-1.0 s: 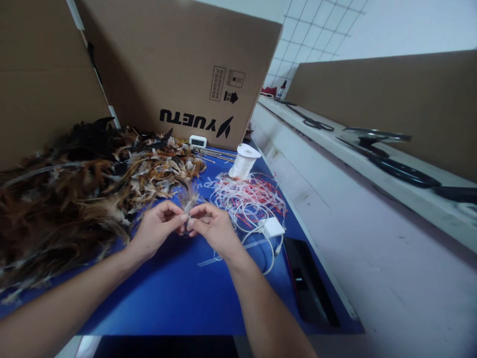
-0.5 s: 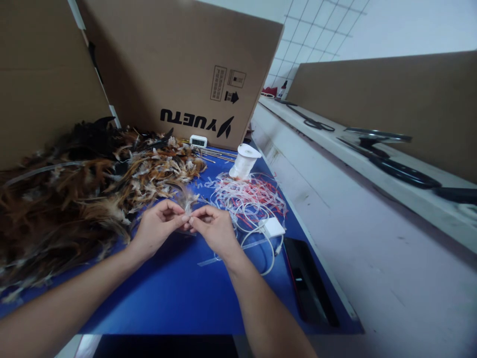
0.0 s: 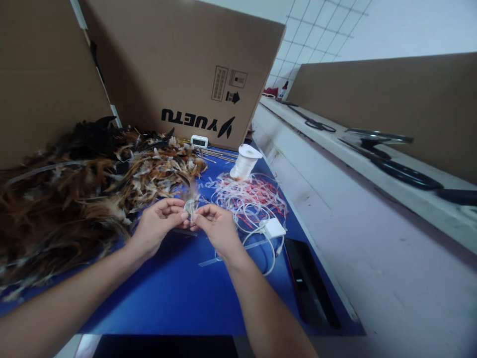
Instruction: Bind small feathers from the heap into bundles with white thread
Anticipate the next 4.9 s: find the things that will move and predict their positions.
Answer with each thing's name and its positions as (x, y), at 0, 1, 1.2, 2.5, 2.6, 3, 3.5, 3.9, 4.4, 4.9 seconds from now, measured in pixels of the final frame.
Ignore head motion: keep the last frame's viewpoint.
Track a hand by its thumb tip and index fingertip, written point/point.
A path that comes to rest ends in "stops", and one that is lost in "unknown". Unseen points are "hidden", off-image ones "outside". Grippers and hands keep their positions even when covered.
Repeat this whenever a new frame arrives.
left hand: (189, 214)/(184, 205) (186, 210)/(180, 212) (186, 211)/(181, 213) (191, 218)/(191, 219) (191, 217)/(190, 220) (187, 212)/(185, 217) (189, 217)/(187, 221) (190, 218)/(187, 222) (189, 220)/(187, 224) (193, 223)/(189, 228)
right hand: (191, 216)/(195, 215) (189, 217)/(194, 217) (189, 218)/(193, 219) (194, 220)/(190, 224) (194, 219)/(190, 224) (196, 218)/(187, 212) (197, 213)/(190, 219) (192, 217)/(195, 220) (202, 218)/(196, 210) (199, 213)/(198, 217)

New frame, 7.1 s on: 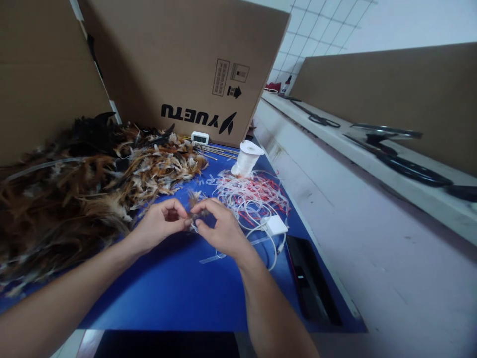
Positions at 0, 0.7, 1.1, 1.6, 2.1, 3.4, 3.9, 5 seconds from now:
small brown feather bundle: (195, 214) (193, 223) (194, 225) (194, 227) (194, 226) (194, 233) (190, 232) (197, 204)
left hand: (193, 222)/(184, 219) (190, 219)/(184, 218) (189, 218)/(186, 220) (188, 220)/(187, 220) (190, 218)/(186, 218) (185, 212)/(177, 213) (185, 208)/(175, 209) (184, 207)/(186, 209)
right hand: (200, 221)/(193, 215) (196, 217)/(194, 216) (196, 220)/(195, 222) (194, 220)/(193, 221) (195, 220)/(196, 223) (198, 225)/(197, 227) (194, 225)/(196, 226) (210, 198)/(206, 205)

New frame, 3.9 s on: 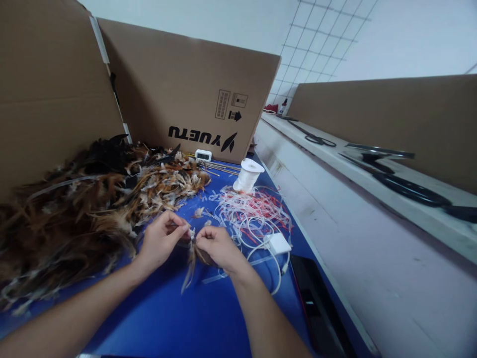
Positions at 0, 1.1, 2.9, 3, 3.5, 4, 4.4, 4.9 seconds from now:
small brown feather bundle: (194, 250) (200, 221) outside (16, 238) hidden hidden hidden hidden
left hand: (189, 225)/(180, 226) (188, 224)/(190, 225) outside (3, 251)/(6, 248) (28, 250)/(35, 236) (43, 244)/(49, 240) (66, 220)/(64, 217) (177, 231)/(178, 234)
right hand: (198, 242)/(199, 244) (213, 216)/(209, 222) (197, 245)/(196, 248) (198, 246)/(196, 248) (199, 246)/(196, 249) (200, 246)/(198, 246) (203, 244)/(203, 241) (206, 241)/(205, 238)

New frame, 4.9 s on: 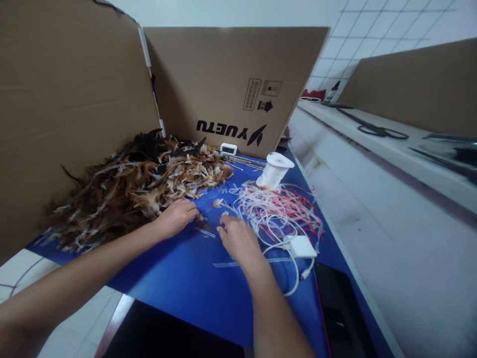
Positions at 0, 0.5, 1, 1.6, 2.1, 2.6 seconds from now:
left hand: (196, 215)/(197, 218) (177, 207)/(177, 212) (210, 193)/(215, 189) (218, 195)/(222, 184) (206, 199)/(216, 193) (233, 186)/(234, 177)
right hand: (221, 227)/(220, 225) (224, 227)/(223, 223) (227, 222)/(225, 221) (230, 222)/(227, 221) (223, 225)/(220, 225) (213, 226)/(215, 216)

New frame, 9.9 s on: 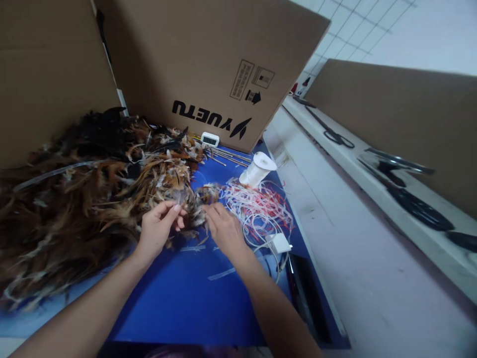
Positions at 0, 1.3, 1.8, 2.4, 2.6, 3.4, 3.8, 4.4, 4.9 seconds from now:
small gray-brown feather bundle: (180, 199) (200, 218) (204, 220) (205, 221) (204, 221) (209, 226) (209, 226) (208, 226) (183, 201)
left hand: (180, 207)/(183, 211) (201, 224)/(198, 227) (204, 228)/(202, 235) (204, 229)/(200, 236) (200, 227)/(198, 233) (206, 232)/(201, 247) (207, 233)/(203, 247) (205, 233)/(202, 244) (184, 211)/(183, 214)
right hand: (209, 216)/(200, 208) (203, 231)/(197, 235) (205, 230)/(204, 240) (203, 233)/(207, 242) (200, 233)/(205, 230) (207, 232)/(209, 241) (207, 231)/(207, 240) (210, 234)/(204, 248) (215, 227)/(208, 225)

